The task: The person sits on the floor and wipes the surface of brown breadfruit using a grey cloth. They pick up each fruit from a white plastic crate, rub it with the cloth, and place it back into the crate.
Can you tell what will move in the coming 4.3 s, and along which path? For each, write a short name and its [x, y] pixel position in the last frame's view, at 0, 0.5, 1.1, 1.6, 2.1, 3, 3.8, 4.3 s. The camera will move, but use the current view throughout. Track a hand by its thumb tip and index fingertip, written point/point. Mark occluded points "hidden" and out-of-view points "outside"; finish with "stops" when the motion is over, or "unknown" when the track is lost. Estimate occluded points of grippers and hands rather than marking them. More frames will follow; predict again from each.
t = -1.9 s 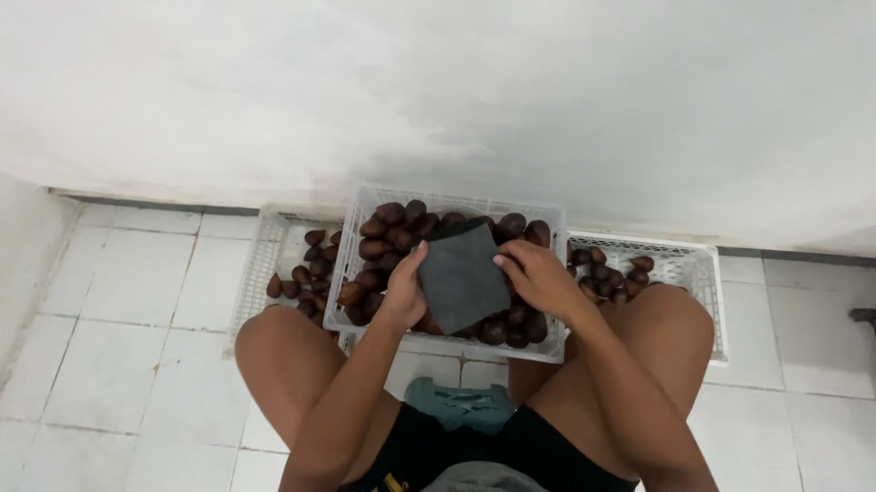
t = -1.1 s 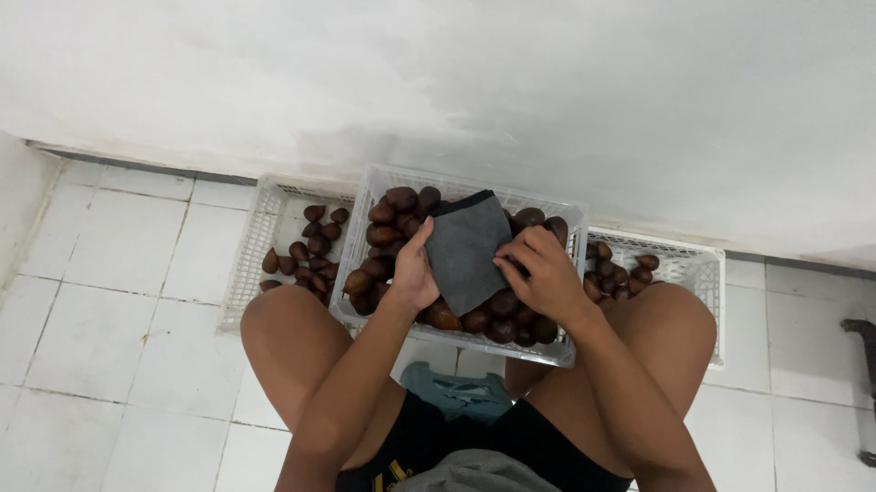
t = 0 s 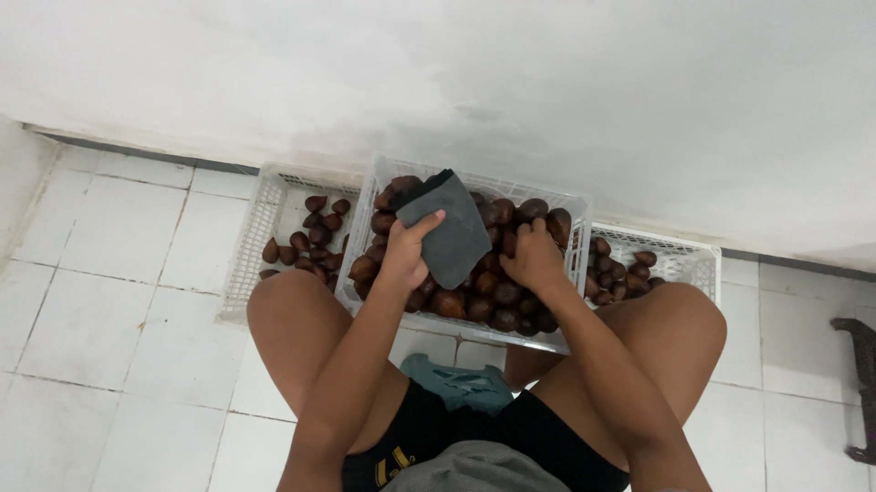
grey cloth with black trim: [446, 230] [466, 252] [462, 255] [472, 246] [468, 249] [472, 255] [475, 248] [478, 250]
brown teardrop-shaped fruit: [515, 239] [492, 238] [479, 237] [510, 217] [496, 226] [502, 222] [527, 223] [525, 222]
left hand: [440, 210]/[441, 202] [471, 215]/[476, 215] [459, 213]/[471, 217] [452, 211]/[465, 215] [456, 210]/[468, 214] [461, 211]/[470, 218] [449, 207]/[463, 215] [453, 211]/[468, 216]
right hand: [502, 256]/[522, 235] [482, 252]/[490, 217] [473, 255]/[474, 211] [512, 227]/[519, 196] [494, 245]/[492, 211] [501, 228]/[509, 205] [537, 218]/[532, 197] [516, 236]/[521, 201]

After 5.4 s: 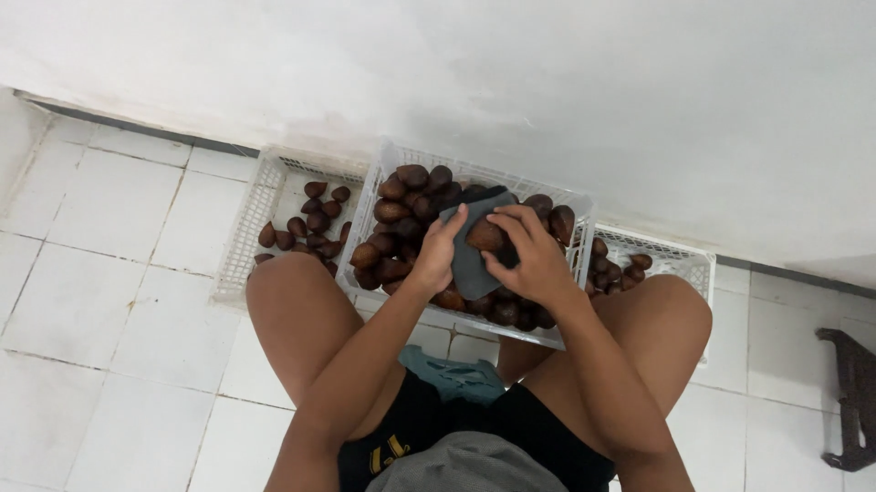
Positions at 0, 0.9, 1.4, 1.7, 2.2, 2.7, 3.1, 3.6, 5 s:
brown teardrop-shaped fruit: [486, 235] [578, 198] [544, 210] [498, 233] [492, 239] [496, 230] [499, 220] [509, 227] [493, 232]
left hand: [469, 200]/[473, 210] [458, 199]/[473, 207] [458, 199]/[472, 204] [477, 203]/[468, 210] [487, 197]/[459, 213] [480, 201]/[472, 205] [462, 206]/[442, 220] [470, 204]/[460, 210] [480, 228]/[460, 199]
right hand: [485, 251]/[488, 216] [605, 189]/[572, 194] [540, 213]/[548, 200] [494, 244]/[492, 223] [490, 243]/[487, 222] [493, 245]/[489, 210] [512, 231]/[503, 209] [502, 235]/[503, 208] [504, 230]/[505, 241]

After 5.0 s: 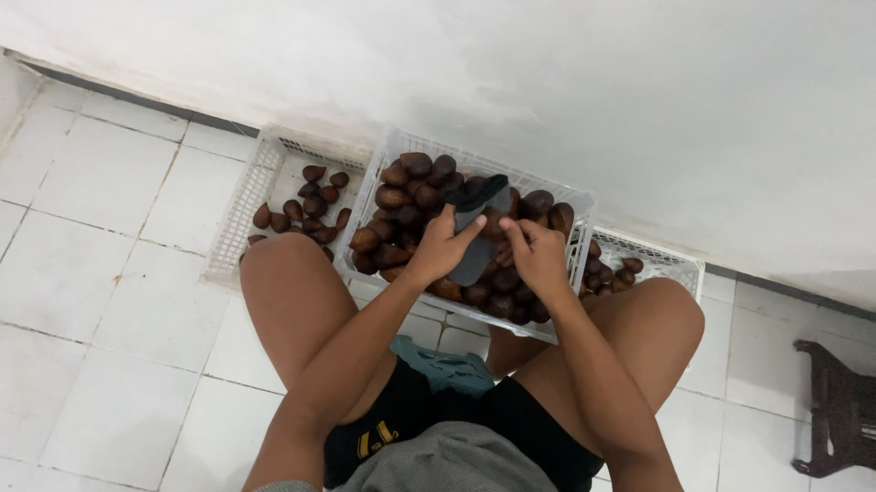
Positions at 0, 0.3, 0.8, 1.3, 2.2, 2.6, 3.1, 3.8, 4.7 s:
brown teardrop-shaped fruit: [494, 224] [496, 230] [498, 231] [503, 238] [509, 240] [504, 236] [507, 235] [497, 223] [502, 225]
left hand: [482, 218]/[464, 189] [486, 218]/[462, 193] [493, 216]/[465, 202] [493, 225]/[476, 199] [499, 235]/[485, 201] [493, 230]/[477, 197] [495, 223]/[481, 198] [490, 205]/[467, 193] [490, 207]/[472, 197]
right hand: [506, 223]/[505, 234] [506, 220]/[499, 235] [503, 247]/[507, 212] [505, 256]/[512, 218] [513, 258]/[519, 222] [505, 253]/[511, 217] [515, 239]/[520, 236] [499, 237]/[503, 209] [502, 229]/[510, 218]

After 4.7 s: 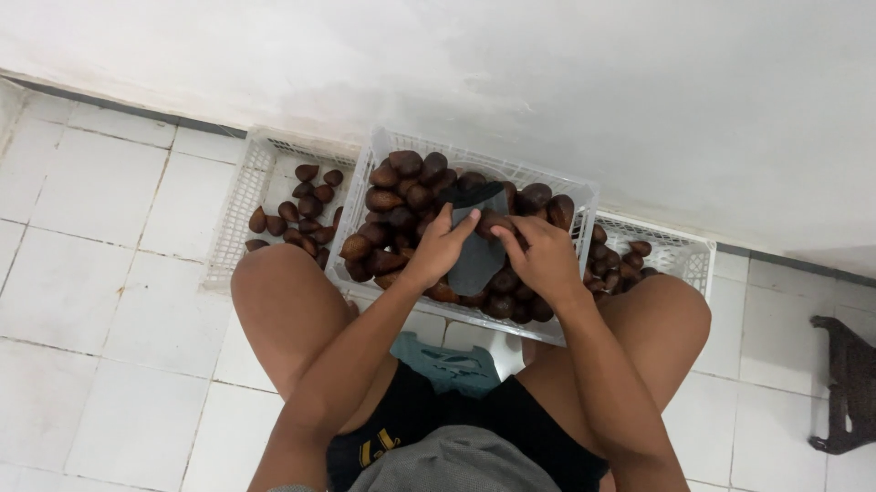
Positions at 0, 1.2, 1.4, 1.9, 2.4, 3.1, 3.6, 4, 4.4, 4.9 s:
grey cloth with black trim: [474, 242] [477, 235] [477, 243] [477, 229] [468, 229] [463, 227] [466, 229] [463, 232] [460, 224] [456, 236]
brown teardrop-shaped fruit: [494, 225] [501, 215] [495, 225] [523, 213] [471, 232] [472, 221] [500, 214] [473, 221] [525, 193] [464, 222]
left hand: [479, 210]/[462, 197] [472, 208]/[448, 188] [481, 211]/[473, 198] [470, 197]/[469, 196] [456, 196]/[464, 196] [446, 196]/[458, 196] [450, 190]/[447, 195] [445, 200]/[463, 195] [426, 197]/[444, 194] [433, 202]/[446, 205]
right hand: [494, 230]/[502, 217] [507, 220]/[514, 207] [489, 236]/[492, 207] [532, 204]/[535, 211] [472, 247]/[466, 217] [460, 237]/[462, 214] [508, 214]/[499, 195] [467, 238]/[471, 202] [525, 201]/[526, 172] [464, 235]/[464, 207]

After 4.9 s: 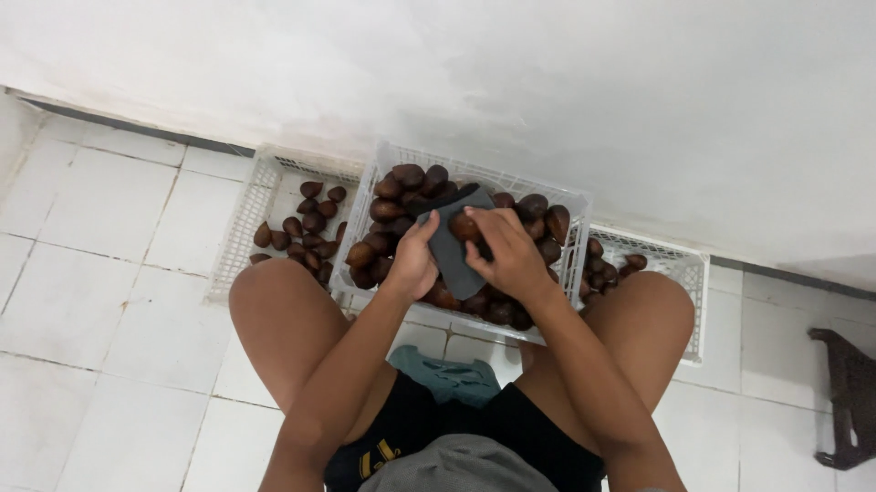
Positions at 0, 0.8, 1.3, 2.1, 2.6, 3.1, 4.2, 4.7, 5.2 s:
grey cloth with black trim: [457, 242] [444, 236] [300, 205] [154, 216] [178, 191] [223, 219] [646, 189] [645, 186] [566, 214]
brown teardrop-shaped fruit: [465, 225] [469, 218] [402, 213] [319, 302] [308, 304] [244, 311] hidden hidden hidden
dark brown oval fruit: hidden hidden hidden hidden hidden [484, 203] [484, 203] [498, 202] [497, 229]
left hand: [435, 210]/[448, 213] [426, 215]/[438, 206] [290, 185]/[276, 172] [148, 207]/[145, 203] [179, 195]/[179, 190] [176, 170]/[192, 179] [475, 211]/[468, 198] [488, 215]/[492, 188] [503, 248]/[495, 212]
right hand: [466, 238]/[466, 210] [468, 227]/[462, 204] [398, 226]/[407, 197] [309, 294]/[321, 284] [289, 288]/[301, 284] [217, 214]/[234, 204] [702, 180]/[676, 174] [700, 177]/[676, 171] [598, 240]/[593, 246]

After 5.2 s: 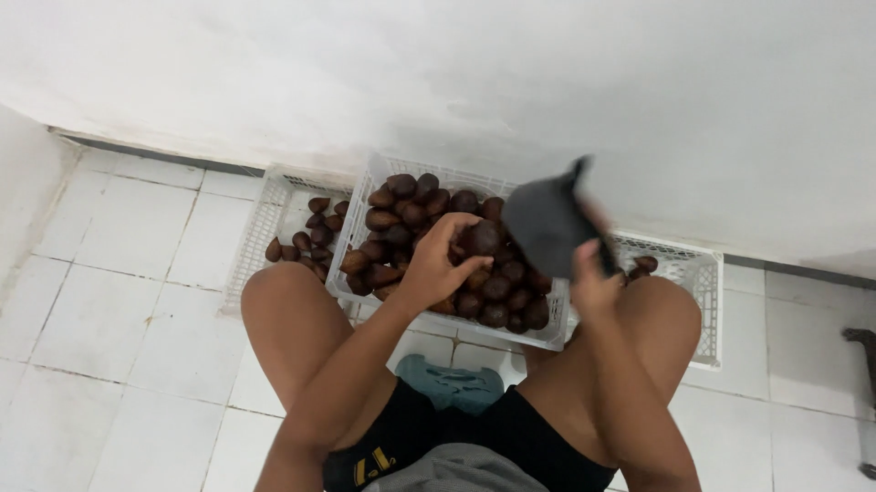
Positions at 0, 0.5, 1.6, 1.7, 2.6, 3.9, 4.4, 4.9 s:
grey cloth with black trim: [554, 221] [490, 249] [531, 248] [529, 249] [527, 249] [509, 249] [528, 231] [525, 233]
dark brown oval fruit: [480, 238] [470, 261] [480, 248] [479, 246] [481, 255] [479, 248] [474, 228] [480, 238]
left hand: [486, 256]/[476, 221] [481, 268]/[482, 253] [487, 267]/[477, 231] [485, 265]/[482, 232] [484, 267]/[474, 241] [478, 248]/[485, 241] [464, 237]/[471, 208] [474, 248]/[471, 220]
right hand: [586, 246]/[583, 253] [490, 237]/[486, 219] [568, 212]/[544, 217] [566, 212]/[542, 211] [557, 222]/[538, 206] [485, 259]/[515, 225] [564, 219]/[541, 199] [579, 217]/[540, 199]

